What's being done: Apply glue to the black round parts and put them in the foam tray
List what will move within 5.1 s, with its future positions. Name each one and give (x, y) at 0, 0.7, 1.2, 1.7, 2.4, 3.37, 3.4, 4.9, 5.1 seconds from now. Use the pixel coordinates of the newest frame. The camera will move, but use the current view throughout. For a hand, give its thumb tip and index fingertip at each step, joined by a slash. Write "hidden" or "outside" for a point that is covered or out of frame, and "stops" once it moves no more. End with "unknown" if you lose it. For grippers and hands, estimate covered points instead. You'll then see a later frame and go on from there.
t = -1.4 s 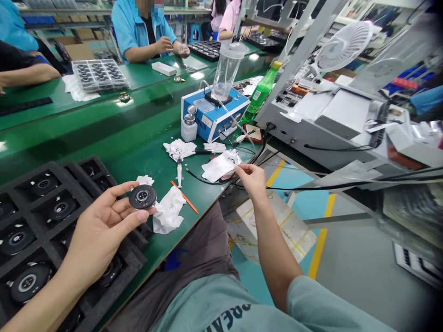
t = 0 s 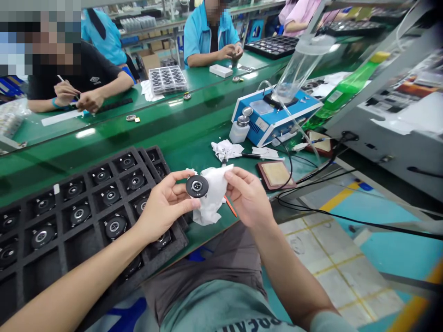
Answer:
black round part: (197, 186) (202, 197) (198, 195) (197, 193) (199, 198) (201, 198) (201, 198) hidden (199, 199)
stained white cloth: (215, 185) (219, 180) (218, 184) (219, 182) (213, 184) (236, 184) (237, 184) (202, 190) (198, 183)
left hand: (204, 203)/(195, 177) (209, 213)/(203, 186) (206, 211)/(198, 186) (207, 210)/(196, 184) (209, 215)/(201, 189) (205, 219)/(203, 190) (205, 219)/(203, 190) (210, 215)/(198, 191) (210, 215)/(198, 191)
right hand: (226, 172)/(226, 176) (214, 194)/(211, 200) (216, 200)/(218, 208) (233, 168)/(231, 172) (217, 190)/(215, 198) (245, 164)/(240, 166) (246, 164)/(243, 166) (217, 186)/(214, 193) (214, 178)/(211, 186)

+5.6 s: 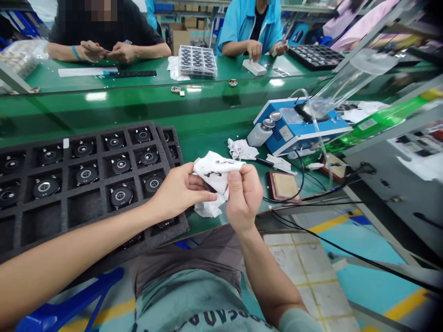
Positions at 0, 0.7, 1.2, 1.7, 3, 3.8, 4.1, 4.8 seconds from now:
black round part: (210, 186) (214, 174) (191, 150) (198, 159) (202, 173) (206, 177) (205, 180) (207, 177)
stained white cloth: (216, 170) (291, 174) (291, 182) stops
small white tissue piece: (201, 162) (201, 162) (201, 162) (212, 155) (214, 169) (205, 171) (203, 173) (208, 170)
left hand: (221, 201)/(210, 176) (225, 191)/(209, 166) (202, 160)/(185, 145) (207, 175)/(192, 151) (211, 190)/(202, 168) (210, 193)/(209, 170) stops
right hand: (236, 172)/(230, 177) (312, 171)/(310, 170) (242, 178)/(239, 174) (212, 157)/(212, 160) (211, 169)/(212, 172) (204, 171)/(201, 177) (205, 171)/(203, 177) (206, 171)/(206, 178)

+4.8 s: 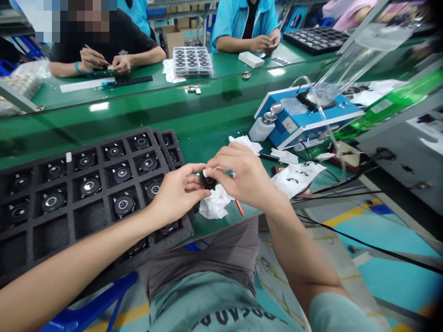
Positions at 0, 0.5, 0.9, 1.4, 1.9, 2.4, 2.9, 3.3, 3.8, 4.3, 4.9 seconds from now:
black round part: (208, 180) (208, 179) (205, 181) (206, 174) (205, 174) (208, 176) (208, 181) (207, 178) (208, 176) (210, 176) (175, 195)
small white tissue piece: (208, 172) (213, 170) (208, 175) (230, 173) (228, 171) (235, 165) (217, 172) (220, 178) (243, 177) (224, 183) (239, 183)
left hand: (214, 196)/(210, 171) (215, 195)/(210, 171) (215, 195)/(208, 171) (216, 193)/(203, 166) (215, 191)/(203, 167) (219, 193)/(206, 168) (218, 199)/(209, 174) (217, 196)/(208, 171) (218, 192)/(208, 167) (225, 199)/(213, 168) (178, 226)/(165, 184)
right hand: (206, 174)/(207, 181) (210, 173)/(210, 178) (207, 174)/(207, 179) (228, 174)/(229, 179) (229, 173)/(229, 178) (233, 166)/(233, 172) (216, 171)/(215, 176) (220, 178)/(220, 182) (242, 177)/(244, 183) (223, 180)/(223, 184) (239, 177)/(238, 178)

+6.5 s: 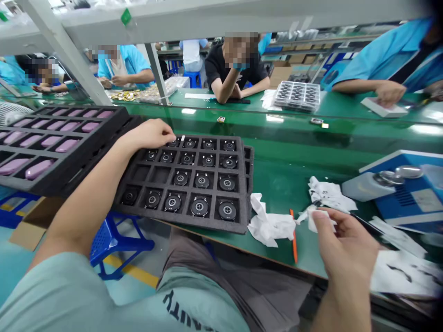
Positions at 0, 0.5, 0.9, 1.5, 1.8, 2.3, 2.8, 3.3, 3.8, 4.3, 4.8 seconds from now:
black round part: (187, 158) (187, 158) (190, 159) (185, 146) (145, 116) (134, 135) (136, 132) (176, 139) (181, 111) (133, 95) (139, 118)
black round part: (228, 162) (228, 162) (228, 162) (230, 162) (227, 162) (185, 161) (185, 159) stops
black round part: (167, 157) (167, 157) (167, 157) (167, 157) (167, 157) (167, 157) (165, 157) (229, 160) stops
black round part: (208, 160) (208, 160) (208, 160) (208, 160) (208, 160) (208, 160) (208, 160) (208, 160) (208, 160) (205, 161) (167, 155)
small white tissue piece: (315, 218) (289, 198) (282, 196) stops
left hand: (177, 140)/(176, 143) (167, 149)/(170, 151) (193, 164)/(188, 158) (186, 151)/(184, 144) (152, 113)/(148, 118) (136, 133)/(132, 123) (139, 133)/(134, 121) (182, 154)/(177, 130) (192, 129)/(185, 102) (149, 112)/(132, 82) (149, 136)/(134, 108)
right hand: (313, 213)/(316, 211) (285, 194)/(288, 195) (287, 187)/(292, 182) (225, 164)/(231, 164) (225, 164)/(230, 160) (178, 157)/(179, 156) (162, 162)/(165, 156) (227, 157)/(226, 152) (222, 159)/(221, 157) (201, 164)/(208, 160) (165, 156)/(165, 152)

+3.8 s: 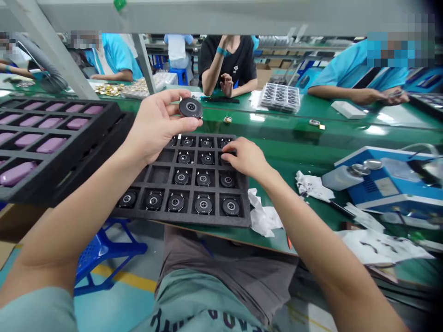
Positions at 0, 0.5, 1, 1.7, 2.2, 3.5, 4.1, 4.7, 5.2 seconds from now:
black round part: (190, 108) (142, 88) (145, 114) (275, 155) (267, 166) (264, 169) stops
black round part: (206, 159) (204, 160) (165, 154) (173, 149) stops
glue syringe: (297, 202) (297, 202) (297, 202) (305, 192) (324, 194) (327, 159) (324, 161) stops
left hand: (204, 126)/(195, 98) (163, 107)/(144, 74) (160, 132)/(142, 102) (281, 171)/(277, 146) (277, 178)/(266, 160) (269, 182)/(267, 164) stops
right hand: (222, 157)/(220, 155) (202, 162)/(208, 159) (164, 155)/(164, 151) (308, 201)/(315, 198) (331, 201)/(334, 193) (418, 142)/(351, 173) (405, 145)/(342, 173) (391, 148)/(341, 176) (383, 145)/(339, 175)

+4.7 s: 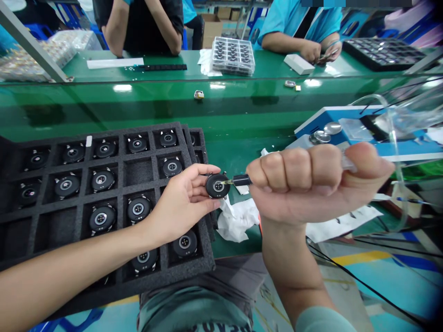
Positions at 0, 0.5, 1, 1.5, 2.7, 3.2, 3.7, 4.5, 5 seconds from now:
right hand: (414, 158)/(318, 196) (402, 153)/(314, 193) (391, 141)/(319, 190) outside/(317, 194) (373, 134)/(320, 190) (373, 136)/(327, 189) (371, 136)/(327, 190) (379, 135)/(330, 189) (388, 135)/(331, 187)

